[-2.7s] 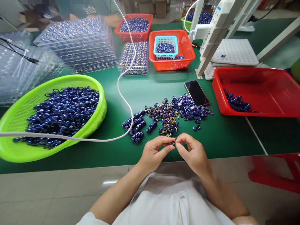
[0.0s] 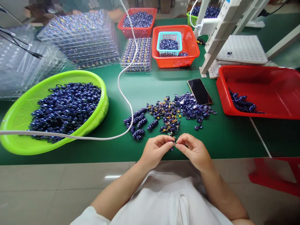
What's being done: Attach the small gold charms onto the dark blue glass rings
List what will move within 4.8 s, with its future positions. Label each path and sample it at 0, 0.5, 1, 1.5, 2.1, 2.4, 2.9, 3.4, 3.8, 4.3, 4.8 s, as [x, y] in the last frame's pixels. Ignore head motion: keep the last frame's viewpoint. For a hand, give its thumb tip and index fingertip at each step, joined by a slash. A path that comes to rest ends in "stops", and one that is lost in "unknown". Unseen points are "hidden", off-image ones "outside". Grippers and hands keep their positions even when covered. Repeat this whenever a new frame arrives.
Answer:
dark blue glass ring: [173, 144] [177, 139] [176, 139] [176, 142] [175, 143] [177, 143] [179, 145] [180, 144] [175, 138] stops
small gold charm with blue cap: [172, 148] [175, 148] [177, 149] [176, 149] [175, 148] [176, 147] [177, 149] [179, 147] [173, 142] [172, 141] [171, 144]
dark blue oval cap: [201, 127] [201, 127] [201, 127] [201, 127] [201, 127] [201, 127] [201, 127] [201, 127] [200, 127] [179, 141] [175, 142]
right hand: [177, 145]/[178, 145] [177, 145]/[174, 147] [182, 150]/[179, 149] [183, 147]/[179, 147] [180, 147]/[176, 146] [181, 145]/[178, 143] [180, 145]/[178, 146] [191, 138]/[188, 138] [202, 129]/[199, 126] [179, 144]/[178, 140] [176, 145]/[177, 142]

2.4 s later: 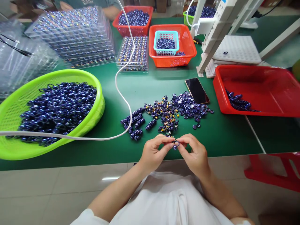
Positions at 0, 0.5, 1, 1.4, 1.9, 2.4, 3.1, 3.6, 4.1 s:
small gold charm with blue cap: [175, 147] [176, 149] [177, 147] [172, 142] [170, 141] [170, 144] [173, 146] [177, 148] [176, 148]
dark blue oval cap: [198, 126] [198, 126] [198, 126] [198, 126] [178, 140] [174, 141] [176, 142] [178, 143] hidden
left hand: [173, 145]/[176, 141] [174, 146]/[177, 143] [176, 144]/[178, 142] [172, 139]/[172, 137] [172, 139]/[173, 135] [172, 141]/[171, 137] [170, 143]/[176, 139] stops
right hand: [179, 144]/[177, 143] [179, 144]/[177, 145] [190, 137]/[187, 138] [200, 128]/[197, 125] [178, 143]/[177, 139] [175, 145]/[175, 141] [177, 144]/[177, 142] [177, 145]/[174, 140] [176, 143]/[172, 141]

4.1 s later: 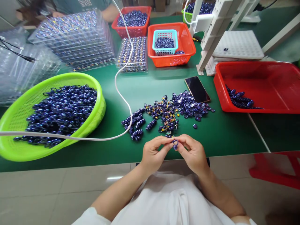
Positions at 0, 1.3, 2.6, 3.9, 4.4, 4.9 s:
dark blue glass ring: [175, 142] [176, 143] [171, 150] [145, 147] hidden hidden
small gold charm with blue cap: [175, 148] hidden hidden [144, 152] hidden hidden
left hand: [173, 145]/[176, 141] [176, 145]/[173, 146] [178, 158]/[178, 145] [143, 144]/[149, 142] [65, 115]/[44, 98] [147, 134]/[149, 126]
right hand: [176, 143]/[172, 141] [178, 146]/[174, 141] [173, 154]/[170, 153] [170, 150]/[164, 147] [181, 135]/[177, 130] [180, 134]/[177, 133]

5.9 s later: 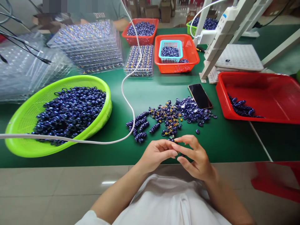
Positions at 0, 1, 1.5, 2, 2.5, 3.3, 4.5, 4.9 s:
dark blue glass ring: hidden hidden hidden [170, 138] [172, 146] [174, 150] [173, 144] [173, 145]
small gold charm with blue cap: [176, 152] [182, 152] [180, 153] [175, 151] [175, 155] [176, 151] [174, 146] [175, 149]
left hand: [179, 154]/[177, 149] [149, 133]/[154, 128] [146, 130]/[151, 130] [172, 141]/[173, 137] [175, 151]/[177, 144] [174, 152]/[178, 148] [175, 147]/[175, 143] [176, 146]/[174, 144]
right hand: [180, 157]/[174, 146] [183, 151]/[184, 155] [182, 152]/[182, 156] [178, 153]/[177, 154] [180, 156]/[177, 159] [178, 149]/[178, 152] [175, 145]/[178, 147] [182, 149]/[181, 148]

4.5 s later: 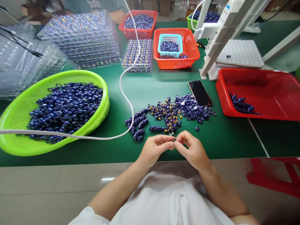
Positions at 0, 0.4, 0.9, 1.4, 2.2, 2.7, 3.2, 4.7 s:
dark blue glass ring: [173, 141] [173, 142] [175, 141] [178, 142] [176, 143] [179, 144] [178, 143] [180, 145]
small gold charm with blue cap: [174, 143] [175, 146] [175, 146] [178, 147] [175, 149] [179, 150] [177, 148] [179, 148]
left hand: [175, 144]/[175, 140] [176, 143]/[174, 141] [177, 142]/[176, 141] [179, 146]/[179, 142] [179, 143]/[178, 141] [179, 144]/[179, 142] [178, 146]/[179, 142] [177, 147]/[180, 145]
right hand: [175, 142]/[178, 144] [182, 147]/[181, 145] [180, 147]/[177, 146] [179, 142]/[181, 145] [181, 153]/[171, 153] [185, 149]/[182, 147] [183, 148]/[180, 145] [182, 144]/[180, 146]

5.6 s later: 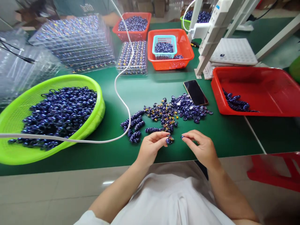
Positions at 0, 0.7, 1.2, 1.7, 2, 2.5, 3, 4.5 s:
dark blue glass ring: [170, 138] [174, 141] [174, 145] [176, 144] [177, 145] [176, 146] [175, 147] [104, 137]
small gold charm with blue cap: [168, 141] [174, 145] [174, 150] [177, 148] [177, 148] [175, 152] [172, 154] hidden
dark blue oval cap: [182, 137] [175, 141] [175, 145] hidden hidden hidden hidden hidden
left hand: [169, 138]/[169, 135] [171, 144]/[174, 140] [171, 147]/[174, 144] [173, 148]/[176, 143] [174, 148]/[175, 147] [175, 148]/[175, 149] [175, 148]/[172, 151] [111, 136]/[106, 128]
right hand: [185, 139]/[183, 137] [176, 143]/[175, 141] [174, 145]/[171, 142] [178, 145]/[176, 142] [181, 144]/[177, 143] [180, 147]/[177, 146] [177, 150]/[174, 146] [173, 144]/[169, 138]

